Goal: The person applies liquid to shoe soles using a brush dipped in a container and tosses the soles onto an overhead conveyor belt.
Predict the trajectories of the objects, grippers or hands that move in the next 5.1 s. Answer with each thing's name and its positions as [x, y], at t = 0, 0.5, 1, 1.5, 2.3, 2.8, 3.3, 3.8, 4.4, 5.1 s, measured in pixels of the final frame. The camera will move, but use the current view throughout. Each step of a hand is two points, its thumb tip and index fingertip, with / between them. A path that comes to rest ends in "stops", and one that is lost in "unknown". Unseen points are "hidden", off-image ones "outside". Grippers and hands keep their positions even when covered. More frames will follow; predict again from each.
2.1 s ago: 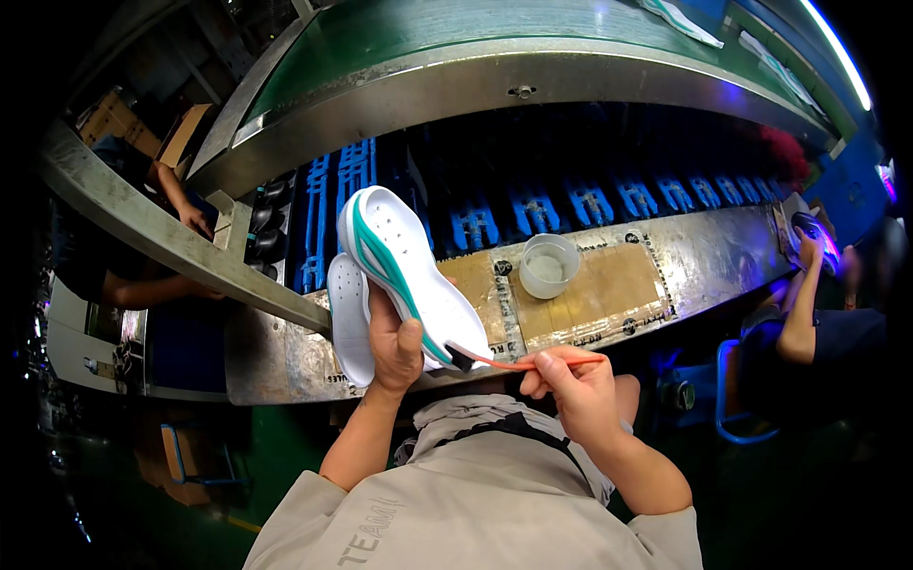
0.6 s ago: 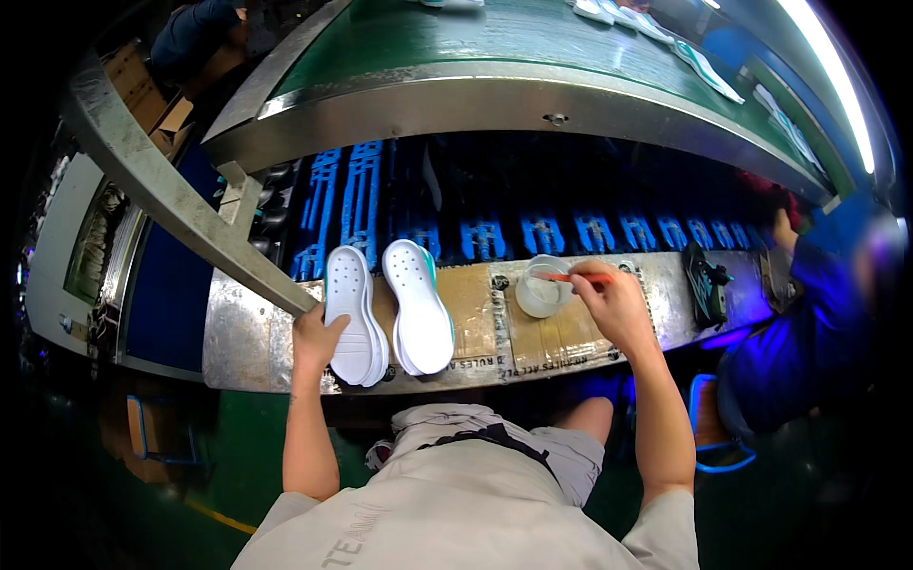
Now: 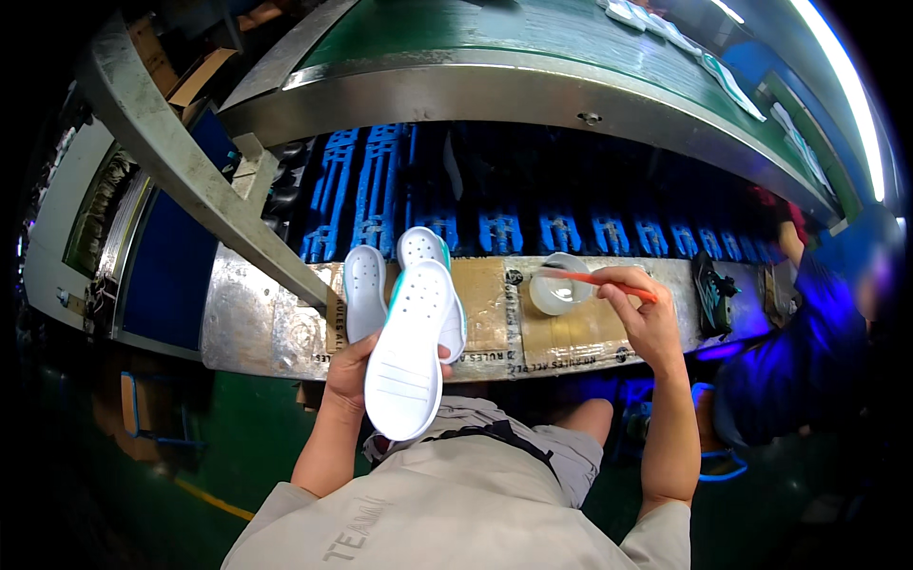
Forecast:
orange-handled brush: [596, 281] [551, 295] [533, 373] [513, 371] [590, 346] [568, 373] [534, 413] [598, 347] [590, 352] [576, 273]
white and teal shoe sole: [409, 351] [430, 380] [419, 292] [404, 285] outside [406, 345] [408, 399] [422, 211] outside outside
white and teal shoe sole: [364, 292] [364, 292] [364, 292] [364, 292] [364, 292] [364, 292] [364, 292] [364, 292] [364, 292] [342, 315]
left hand: [372, 332]/[428, 323] [399, 344]/[469, 370] [387, 313]/[421, 257] [427, 367]/[396, 259] [376, 8]/outside [458, 393]/[440, 280] [427, 400]/[424, 333] [409, 261]/[408, 155] [349, 126]/[348, 105] [334, 321]/[348, 302]
right hand: [605, 291]/[598, 282] [557, 302]/[546, 295] [542, 384]/[534, 370] [531, 368]/[511, 369] [624, 354]/[606, 347] [583, 382]/[569, 369] [555, 416]/[537, 406] [624, 356]/[608, 347] [611, 358]/[600, 349] [578, 274]/[578, 271]

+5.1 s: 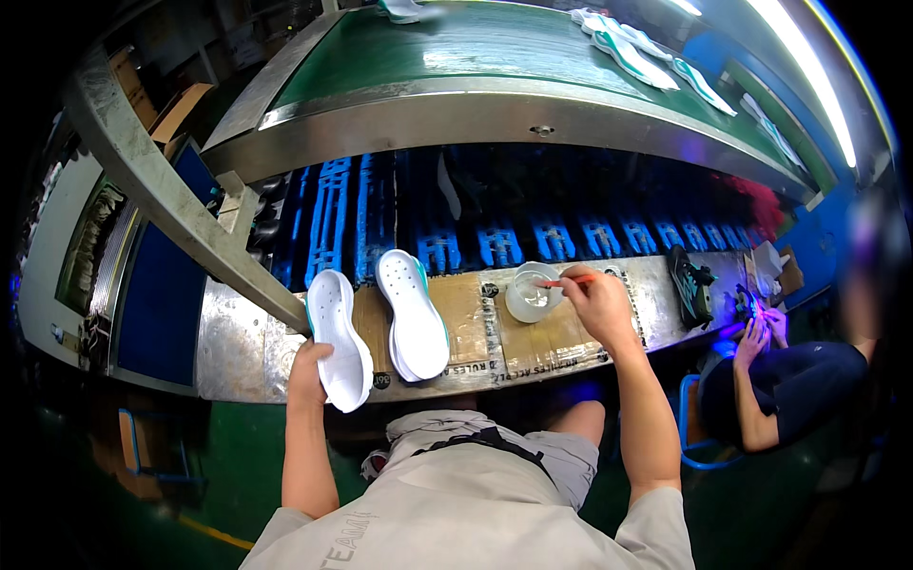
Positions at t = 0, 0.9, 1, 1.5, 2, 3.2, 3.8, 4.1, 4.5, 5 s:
orange-handled brush: [564, 282] [548, 304] [547, 304] [529, 383] [510, 381] [569, 308] [566, 289] [566, 293] [564, 303] [462, 318]
white and teal shoe sole: [338, 341] [434, 385] [433, 371] [401, 288] [388, 319] [399, 19] stops
white and teal shoe sole: [414, 313] [414, 313] [414, 313] [414, 313] [414, 313] [410, 316] [372, 326] [365, 332] [370, 328] [385, 322]
left hand: [330, 347]/[343, 328] [410, 349]/[469, 366] [411, 343]/[466, 345] [386, 332]/[384, 255] [454, 422]/[427, 294] [396, 300]/[373, 304] [364, 333]/[366, 342] [358, 334]/[370, 327] [332, 344]/[378, 328] [391, 395]/[414, 318]
right hand: [565, 283]/[565, 280] [560, 309]/[551, 300] [558, 312]/[552, 304] [537, 390]/[529, 379] [538, 366]/[513, 372] [578, 310]/[575, 306] [567, 290]/[569, 286] [570, 295]/[568, 289] [572, 305]/[563, 300] [475, 334]/[468, 323]

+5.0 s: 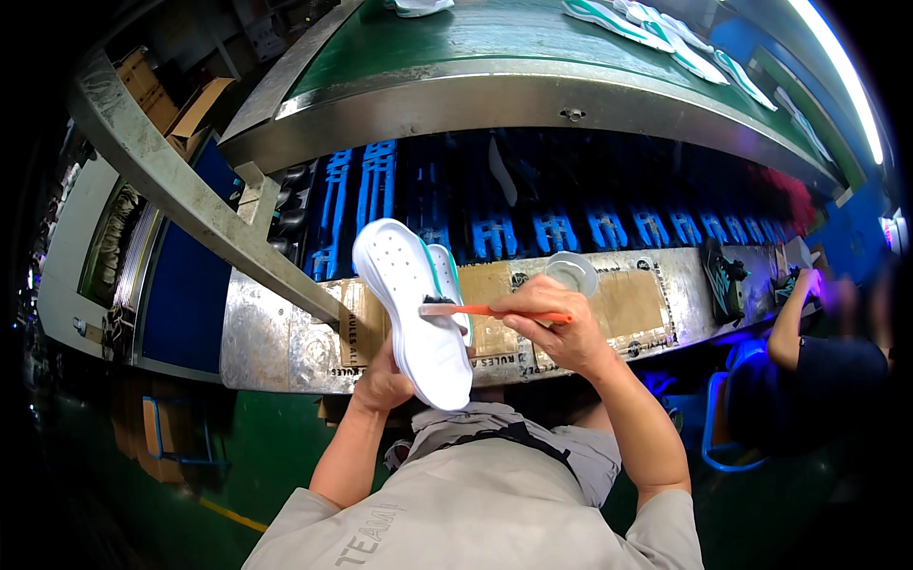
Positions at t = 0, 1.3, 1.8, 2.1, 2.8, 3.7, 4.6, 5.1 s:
orange-handled brush: [494, 311] [538, 363] [575, 330] [575, 333] [666, 344] [589, 284] [549, 357] [547, 354]
white and teal shoe sole: [414, 313] [450, 375] [443, 373] [466, 360] outside outside hidden hidden
white and teal shoe sole: [448, 288] [448, 288] [448, 288] [448, 288] [448, 288] [439, 323] [433, 287] [459, 297]
left hand: [419, 390]/[444, 309] [400, 334]/[486, 363] [387, 342]/[470, 371] [421, 360]/[475, 334] [491, 44]/[513, 51] [415, 318]/[452, 311] [448, 363]/[452, 279] [489, 380]/[470, 287]
right hand: [507, 327]/[500, 315] [548, 374]/[532, 357] [584, 344]/[575, 331] [587, 334]/[580, 329] [688, 355]/[676, 344] [590, 283]/[592, 281] [558, 366]/[552, 353] [557, 345]/[540, 353]

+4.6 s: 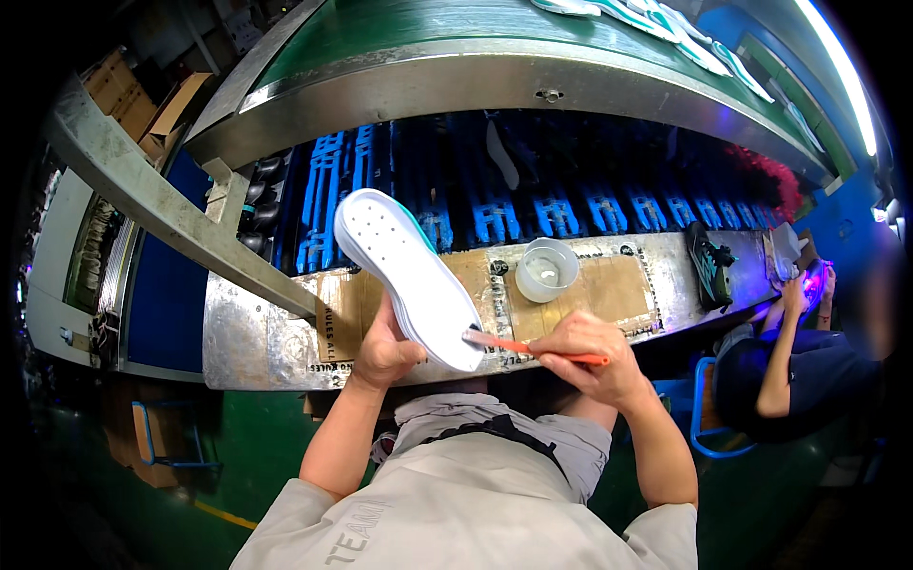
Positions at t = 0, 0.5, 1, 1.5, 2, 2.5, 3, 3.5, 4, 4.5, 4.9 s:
orange-handled brush: [534, 349] [532, 346] [528, 356] [561, 306] [570, 315] [628, 275] [610, 275] [603, 268] [601, 258] [579, 266] [579, 266]
white and teal shoe sole: [409, 279] [437, 288] [441, 346] [432, 367] [459, 361] [482, 358] outside stops
left hand: [427, 359]/[429, 270] [472, 374]/[449, 277] [395, 322]/[466, 329] [383, 323]/[464, 357] [424, 373]/[465, 327] [427, 320]/[485, 323] outside/[463, 7] outside/[456, 10] [486, 150]/[496, 144] [431, 381]/[439, 376] [365, 430]/[365, 435]
right hand: [543, 359]/[536, 346] [541, 336]/[524, 346] [540, 363]/[526, 347] [573, 321]/[560, 310] [577, 313]/[571, 313] [630, 283]/[627, 272] [603, 288]/[604, 280] [590, 289]/[594, 279] [589, 281]/[598, 251] [562, 337]/[582, 287] [544, 476]/[531, 476]

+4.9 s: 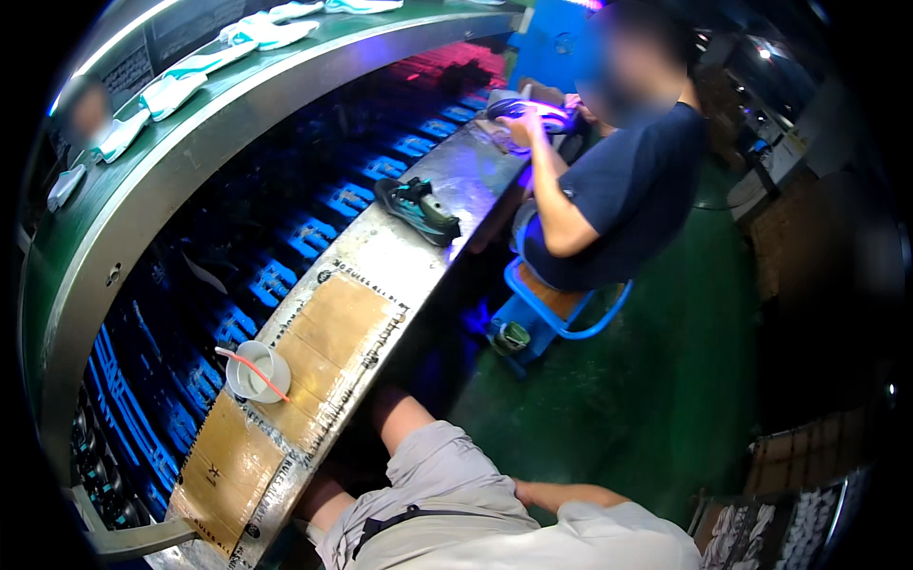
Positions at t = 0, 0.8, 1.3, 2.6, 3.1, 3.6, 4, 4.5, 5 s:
left hand: [328, 560]/[334, 562] outside [326, 535]/[317, 528] [415, 483]/[406, 488] [409, 486]/[403, 486] [405, 485]/[395, 489] [406, 488]/[397, 492] [409, 484]/[400, 490] [421, 466]/[413, 465]
right hand: [487, 478]/[480, 485] [499, 489]/[497, 496] [505, 403]/[506, 406] [419, 478]/[418, 475] [412, 481]/[408, 476] [411, 474]/[410, 466] [410, 479]/[410, 469] [412, 473]/[412, 467] [420, 449]/[422, 445]

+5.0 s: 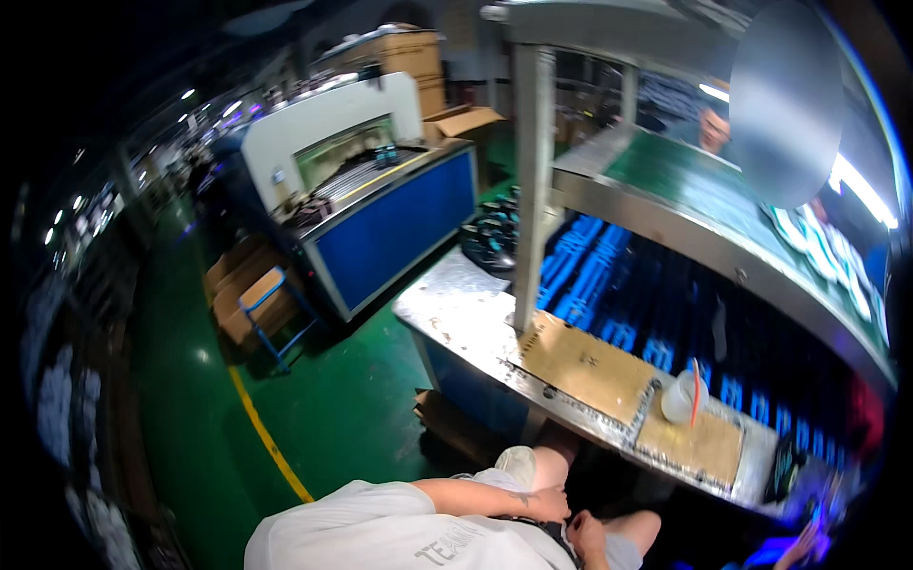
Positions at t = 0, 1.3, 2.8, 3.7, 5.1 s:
left hand: [558, 525]/[555, 519] [564, 514]/[566, 512] [647, 538]/[678, 504] outside/[735, 534] [590, 443]/[598, 428]
right hand: [573, 523]/[576, 524] [576, 513]/[579, 500] [566, 508]/[567, 510] [564, 504]/[565, 505] [571, 506]/[573, 506]

